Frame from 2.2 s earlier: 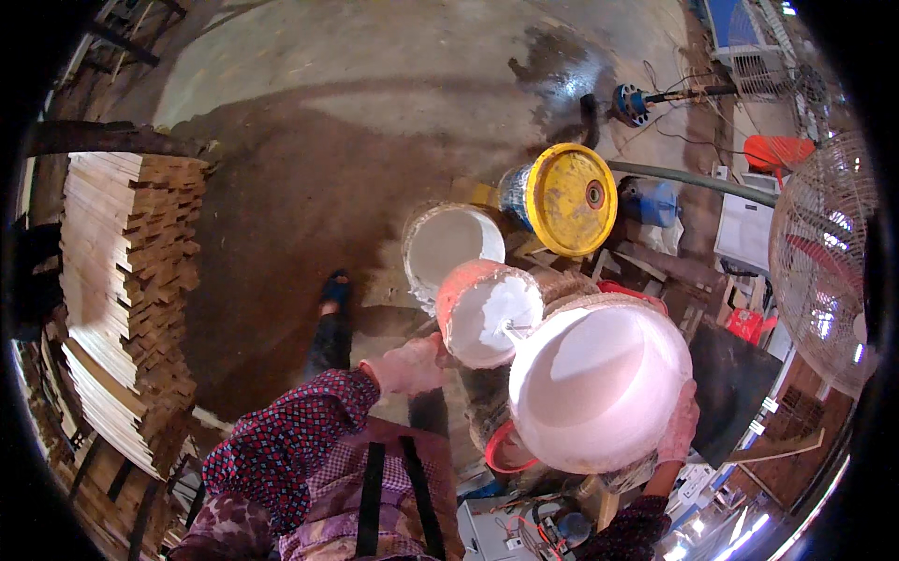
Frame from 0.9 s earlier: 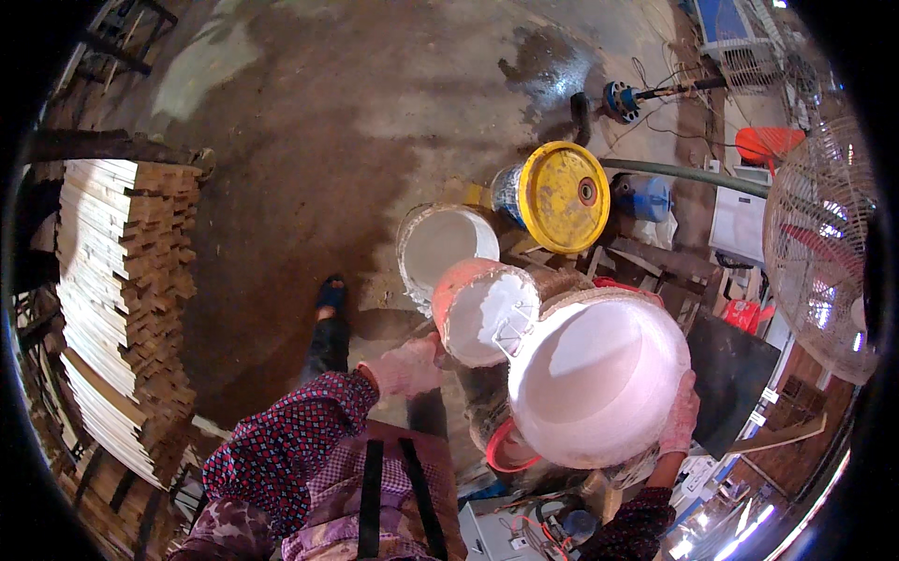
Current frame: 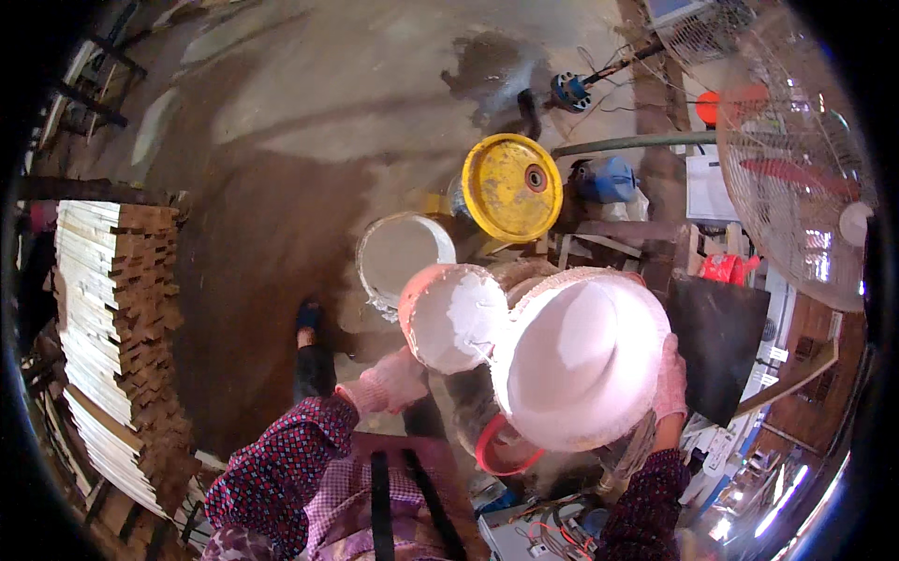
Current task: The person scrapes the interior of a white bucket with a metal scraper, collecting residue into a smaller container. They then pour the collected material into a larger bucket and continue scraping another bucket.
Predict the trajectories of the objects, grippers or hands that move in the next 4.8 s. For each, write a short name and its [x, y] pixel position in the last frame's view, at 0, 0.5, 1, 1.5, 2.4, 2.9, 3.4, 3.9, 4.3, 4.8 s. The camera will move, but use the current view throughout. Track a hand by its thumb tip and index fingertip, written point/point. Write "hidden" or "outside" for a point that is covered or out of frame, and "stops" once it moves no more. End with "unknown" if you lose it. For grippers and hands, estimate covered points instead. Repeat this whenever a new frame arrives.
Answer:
orange scoop with white coating: [454, 318] [471, 325] [454, 309] [450, 318] [495, 328] [454, 348] [450, 441] [479, 465] [457, 467] [405, 409]
wooden-handled glue brush: hidden hidden hidden hidden [556, 415] [620, 506] [675, 463] [688, 426] hidden hidden
left hand: [424, 390]/[420, 366] [459, 398]/[463, 378] [457, 397]/[458, 382] [459, 404]/[454, 387] [490, 411]/[480, 387] [465, 431]/[466, 419] [460, 500]/[462, 490] [483, 516]/[480, 510] [466, 515]/[462, 511] [402, 455]/[399, 449]
right hand: [672, 334]/[655, 347] [655, 351]/[647, 355] [683, 455]/[689, 450] [678, 469]/[684, 458] [571, 441]/[579, 415] [618, 534]/[609, 526] [666, 474]/[661, 467] [675, 429]/[669, 433] [559, 476]/[559, 468] [500, 424]/[515, 411]

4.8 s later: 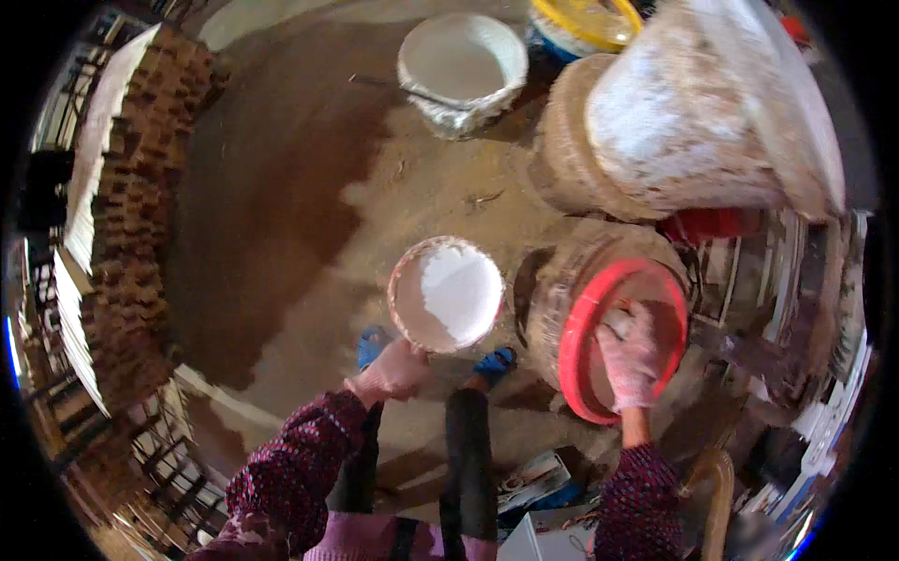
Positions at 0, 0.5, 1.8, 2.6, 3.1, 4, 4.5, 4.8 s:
red plastic basin: [624, 341] [656, 412] hidden hidden hidden hidden [532, 374] [532, 374]
round brown crusted lid: hidden [625, 314] [645, 413] hidden hidden hidden hidden hidden
wooden-handled ladle: hidden hidden hidden [557, 363] [602, 343] [592, 335] [611, 356] [598, 364]
left hand: [426, 375]/[425, 366] [426, 335]/[425, 331] [604, 481]/[597, 429] [474, 481]/[465, 443] [446, 469]/[424, 438] [481, 468]/[454, 437] [431, 481]/[407, 442] [361, 470]/[344, 433]
right hand: [604, 327]/[628, 306] [655, 406]/[692, 390] [622, 468]/[622, 451] [533, 391]/[555, 386] [588, 357]/[587, 362] [608, 357]/[608, 360] [634, 384]/[631, 394] [627, 408]/[617, 416]

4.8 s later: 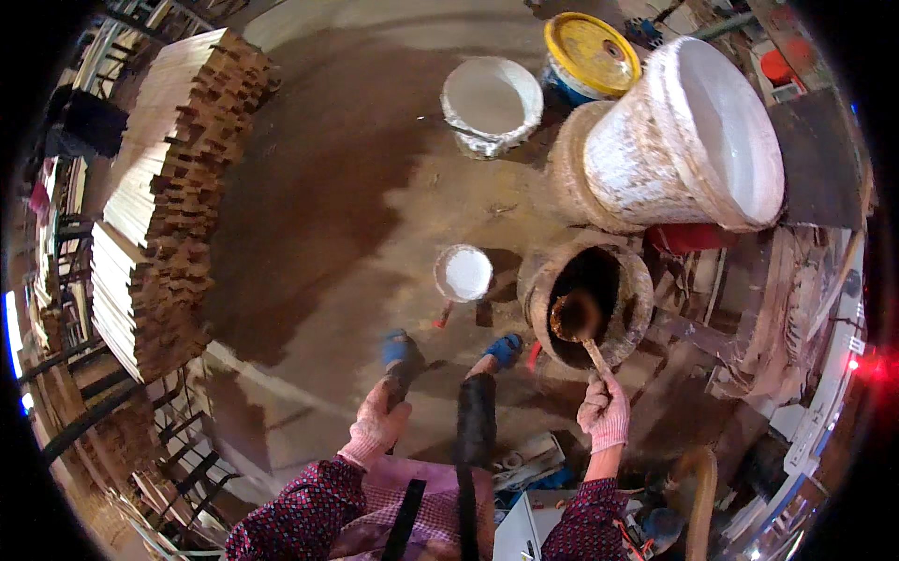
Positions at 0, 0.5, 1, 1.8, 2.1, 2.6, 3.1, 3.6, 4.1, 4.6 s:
wooden-handled ladle: [586, 338] [484, 296] [478, 292] [475, 279] [474, 278] [493, 305] [570, 340] [550, 360] [584, 361] [584, 361]
left hand: [406, 407]/[393, 380] [354, 399]/[340, 378] [355, 397]/[344, 378] [356, 392]/[343, 371] [355, 391]/[344, 369] [358, 382]/[355, 358] [438, 396]/[432, 364] [486, 404]/[476, 376] [506, 382]/[490, 356] [499, 380]/[487, 356]
right hand: [608, 374]/[600, 378] [499, 314]/[497, 325] [479, 309]/[480, 320] [470, 315]/[486, 322] [466, 315]/[484, 322] [498, 338]/[493, 350] [545, 357]/[553, 361] [528, 371]/[540, 372] [819, 296]/[826, 270] [854, 266]/[854, 241]

